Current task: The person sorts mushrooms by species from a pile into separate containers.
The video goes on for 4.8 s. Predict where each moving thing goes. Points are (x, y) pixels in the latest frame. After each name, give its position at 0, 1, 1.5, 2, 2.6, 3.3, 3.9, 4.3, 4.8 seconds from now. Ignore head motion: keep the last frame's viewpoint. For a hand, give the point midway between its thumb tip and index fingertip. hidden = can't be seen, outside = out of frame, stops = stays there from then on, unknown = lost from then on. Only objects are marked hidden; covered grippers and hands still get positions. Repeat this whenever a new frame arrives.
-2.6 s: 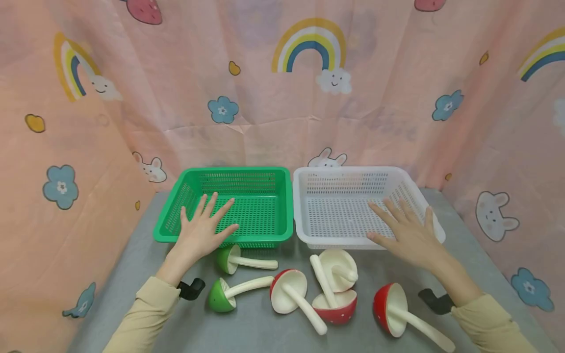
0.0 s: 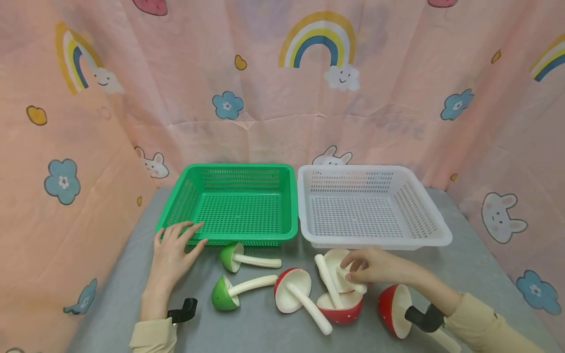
red-capped toy mushroom: (343, 273) (353, 274) (359, 273) (347, 259) (313, 233) (276, 216) (266, 219) stops
right hand: (350, 274) (367, 276) (380, 276) (370, 265) (335, 237) (295, 217) (278, 214) stops

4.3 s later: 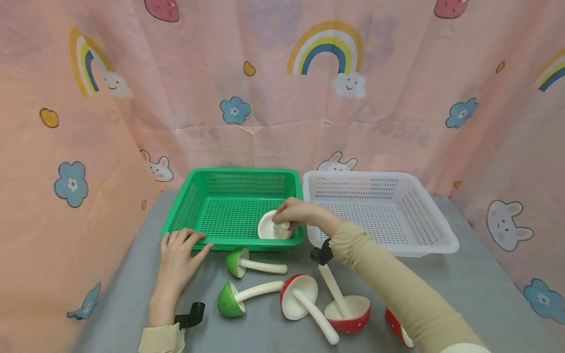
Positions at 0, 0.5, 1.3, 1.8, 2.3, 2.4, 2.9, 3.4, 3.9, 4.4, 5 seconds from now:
red-capped toy mushroom: (275, 226) (275, 226) (275, 212) stops
red-capped toy mushroom: (343, 306) (343, 306) (343, 306) (343, 306) (343, 306) (343, 306) (343, 306) (342, 307) (342, 307) (345, 301) (336, 271)
right hand: (281, 220) (281, 216) (309, 229) (328, 247) (337, 265) (337, 267) (334, 277) (334, 279) (333, 280) (334, 270) (328, 243)

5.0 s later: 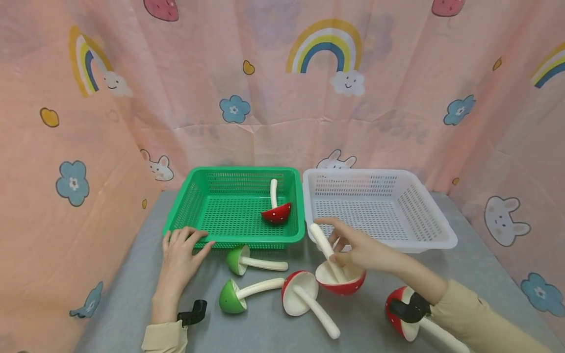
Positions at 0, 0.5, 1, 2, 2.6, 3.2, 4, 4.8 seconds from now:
red-capped toy mushroom: (336, 268) (308, 245) (283, 223) (253, 218) (254, 224) stops
right hand: (328, 240) (303, 216) (281, 196) (251, 198) (250, 208) (263, 209) (290, 225) (314, 266)

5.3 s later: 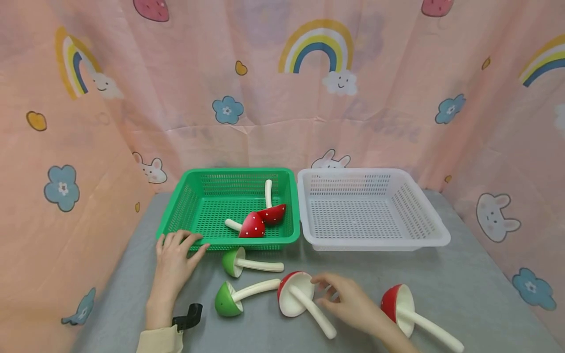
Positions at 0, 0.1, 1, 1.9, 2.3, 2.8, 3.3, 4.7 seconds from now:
red-capped toy mushroom: (301, 298) (301, 298) (302, 299) (299, 285) (294, 269) (281, 242) (271, 214) (247, 192)
right hand: (321, 291) (321, 295) (320, 308) (320, 295) (316, 280) (305, 253) (293, 223) (266, 193)

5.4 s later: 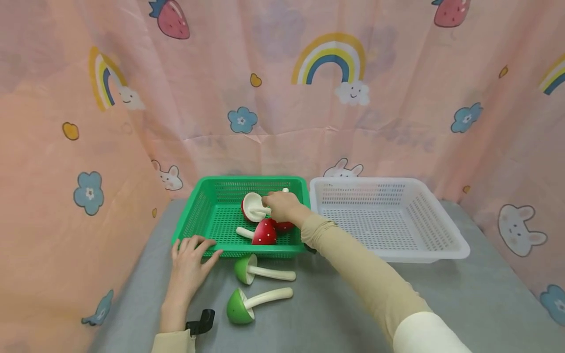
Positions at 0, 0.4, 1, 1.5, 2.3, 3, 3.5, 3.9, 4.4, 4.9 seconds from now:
red-capped toy mushroom: (425, 326) (425, 326) (425, 326) (425, 326) (425, 326) (425, 326) (425, 326) (433, 324) (432, 326) (420, 315)
right hand: (276, 208) (290, 205) (322, 207) (342, 223) (388, 264) (424, 304) (432, 329) (434, 337) (435, 337) (424, 327)

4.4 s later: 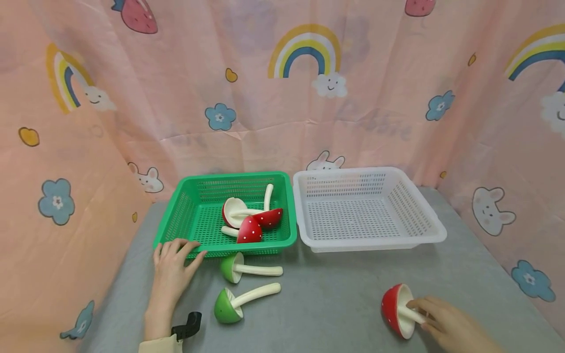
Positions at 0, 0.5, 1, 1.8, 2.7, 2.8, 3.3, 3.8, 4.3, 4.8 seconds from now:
red-capped toy mushroom: (406, 313) (395, 304) (373, 290) (340, 264) (288, 232) (282, 227) (249, 213) (222, 210) (205, 216) (203, 231)
right hand: (417, 319) (407, 310) (388, 297) (354, 267) (303, 235) (297, 230) (263, 215) (236, 212) (219, 218) (220, 229)

